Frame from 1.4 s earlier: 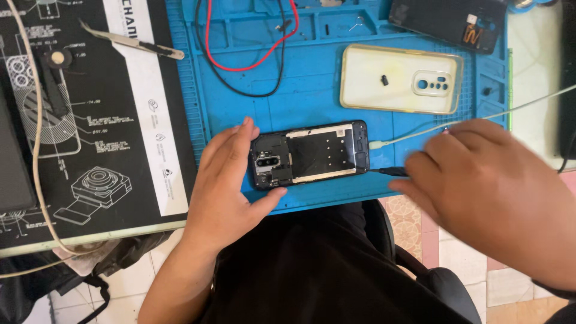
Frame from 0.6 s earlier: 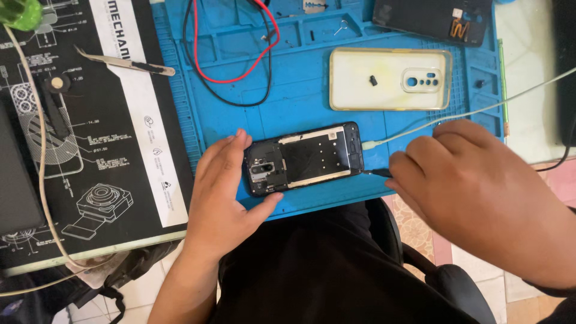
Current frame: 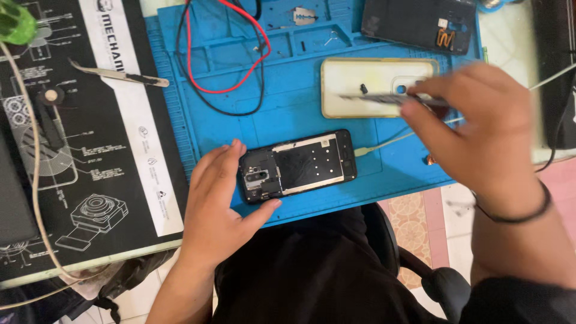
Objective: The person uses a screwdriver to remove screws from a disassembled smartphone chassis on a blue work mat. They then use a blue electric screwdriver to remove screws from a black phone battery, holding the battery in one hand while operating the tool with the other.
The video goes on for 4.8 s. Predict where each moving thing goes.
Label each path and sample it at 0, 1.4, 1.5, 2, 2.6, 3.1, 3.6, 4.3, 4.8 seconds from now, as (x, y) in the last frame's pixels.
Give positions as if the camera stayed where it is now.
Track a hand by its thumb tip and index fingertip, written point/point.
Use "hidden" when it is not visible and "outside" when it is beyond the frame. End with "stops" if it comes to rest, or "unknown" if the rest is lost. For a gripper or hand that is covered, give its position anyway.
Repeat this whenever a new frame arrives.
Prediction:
small gray precision screwdriver: (398, 99) (325, 213) (326, 213) (332, 217) (341, 216) (337, 218) (334, 222) (325, 150) (321, 129)
left hand: (274, 202)/(239, 142) (269, 239)/(242, 190) (272, 238)/(246, 191) (285, 241)/(259, 200) (288, 239)/(265, 200) (287, 236)/(268, 211) (284, 247)/(260, 212) (253, 202)/(183, 151) (244, 197)/(178, 144)
right hand: (410, 107)/(418, 94) (346, 216)/(342, 201) (346, 218)/(343, 203) (353, 221)/(349, 207) (361, 218)/(357, 204) (355, 223)/(353, 210) (357, 226)/(354, 207) (343, 156)/(338, 144) (337, 134)/(329, 122)

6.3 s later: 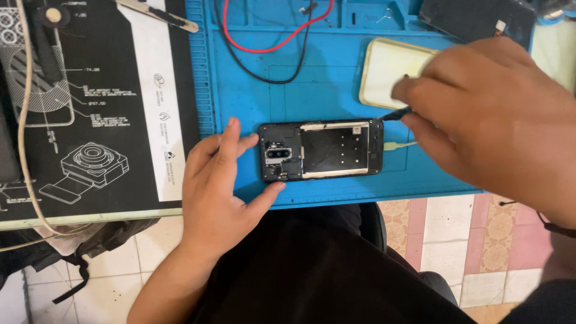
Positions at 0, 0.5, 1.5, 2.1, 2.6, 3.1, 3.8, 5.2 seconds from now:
small gray precision screwdriver: (400, 113) (408, 114) (394, 113) (405, 112) (395, 2) (393, 21) (439, 67) (470, 182)
left hand: (278, 184)/(234, 116) (273, 179)/(228, 113) (271, 178)/(225, 110) (272, 178)/(226, 111) (273, 177)/(226, 104) (276, 189)/(230, 120) (278, 191)/(234, 127) (358, 205)/(350, 182)
right hand: (406, 122)/(407, 99) (412, 129)/(442, 118) (405, 125)/(432, 112) (409, 127)/(431, 112) (398, 10)/outside (403, 30)/(415, 14) (462, 78)/(477, 68) (513, 196)/(504, 199)

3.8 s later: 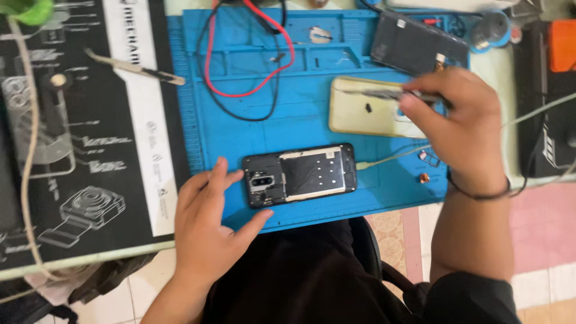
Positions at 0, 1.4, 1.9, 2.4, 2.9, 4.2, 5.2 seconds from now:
small gray precision screwdriver: (389, 95) (413, 186) (517, 177) (505, 155) stops
opened black smartphone chassis: (300, 176) (300, 176) (300, 176) (300, 176) (314, 186) (320, 201) (335, 216)
white charging cable: (414, 151) (414, 151) (414, 151) (414, 151) (504, 160) (480, 189) outside
left hand: (265, 211)/(221, 158) (334, 216)/(323, 196) (305, 219)/(276, 149) (308, 222)/(282, 160) (297, 227)/(269, 170) (298, 232)/(274, 175) (300, 240)/(279, 186)
right hand: (404, 103)/(414, 94) (471, 196)/(465, 199) (545, 203)/(545, 191) (529, 177)/(544, 172) (395, 193)/(394, 179) (379, 217)/(382, 208) (356, 254)/(346, 200)

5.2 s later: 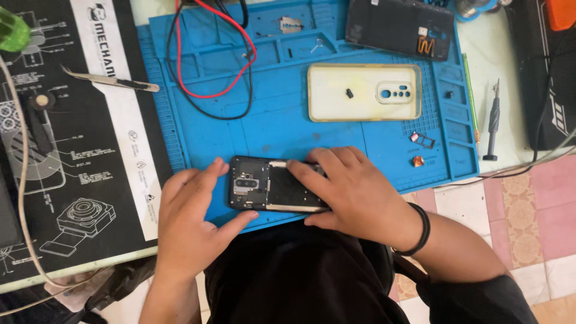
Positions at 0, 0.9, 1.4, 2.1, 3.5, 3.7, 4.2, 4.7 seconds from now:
opened black smartphone chassis: (284, 185) (297, 149) stops
black phone back cover with orange flex cable: (400, 27) (398, 23) (401, 29) (432, 76) (279, 91) (264, 78) (207, 54) (199, 59)
blue electric screwdriver: hidden outside outside outside (412, 135) (377, 200) (332, 201) (311, 198)
left hand: (253, 214)/(220, 158) (243, 203)/(207, 161) (258, 206)/(226, 163) (253, 199)/(216, 114) (266, 136)/(296, 78) (239, 102)/(289, 64) (137, 61)/(233, 39) (108, 59)/(209, 55)
right hand: (313, 224)/(291, 166) (422, 41)/(439, 30) (430, 56)/(477, 5) (550, 59)/(566, 55) (437, 103)/(402, 71) (379, 189)/(355, 150) (330, 216)/(320, 177) (305, 214)/(301, 173)

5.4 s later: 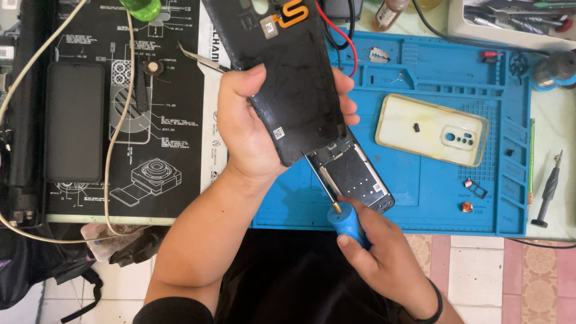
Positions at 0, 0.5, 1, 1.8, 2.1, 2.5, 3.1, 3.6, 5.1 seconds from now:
black phone back cover with orange flex cable: (284, 72) (271, 65) (266, 62) (279, 68) (283, 68) (284, 71) (321, 96) (255, 75) (270, 88)
blue electric screwdriver: (347, 226) (338, 226) (321, 229) (319, 228) (317, 229) (321, 229) (377, 194) (333, 227) (318, 223)
left hand: (252, 69)/(327, 74) (243, 70)/(320, 66) (238, 75)/(297, 23) (257, 83)/(320, 37) (262, 87)/(325, 41) (265, 93)/(331, 41) (297, 98)/(365, 69) (184, 75)/(278, 50) (205, 96)/(292, 70)
right hand: (340, 239)/(343, 200) (330, 240)/(332, 201) (316, 245)/(315, 205) (313, 243)/(312, 208) (313, 243)/(310, 205) (319, 245)/(312, 208) (386, 184)/(364, 153) (324, 242)/(326, 203) (309, 239)/(316, 212)

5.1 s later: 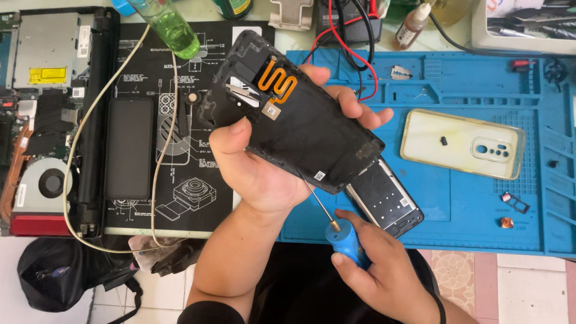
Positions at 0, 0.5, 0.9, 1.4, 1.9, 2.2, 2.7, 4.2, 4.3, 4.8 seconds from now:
black phone back cover with orange flex cable: (292, 115) (310, 125) (336, 129) (318, 115) (319, 120) (321, 119) (325, 118) (338, 128) (333, 124) (336, 136)
blue electric screwdriver: (346, 243) (343, 243) (390, 233) (386, 225) (357, 231) (361, 229) (367, 229) (359, 233) (362, 238) (364, 232)
left hand: (234, 126)/(313, 97) (255, 134)/(332, 102) (304, 153)/(357, 81) (236, 124)/(297, 66) (233, 127)/(300, 76) (239, 125)/(302, 76) (242, 118)/(303, 75) (254, 122)/(320, 78) (247, 123)/(315, 75) (246, 125)/(328, 90)
right hand: (336, 260)/(342, 232) (335, 262)/(338, 225) (398, 231)/(374, 190) (374, 236)/(371, 192) (346, 246)/(352, 207) (350, 244)/(358, 205) (357, 243)/(367, 204) (348, 248)/(355, 206) (350, 254)/(358, 210) (353, 245)/(363, 214)

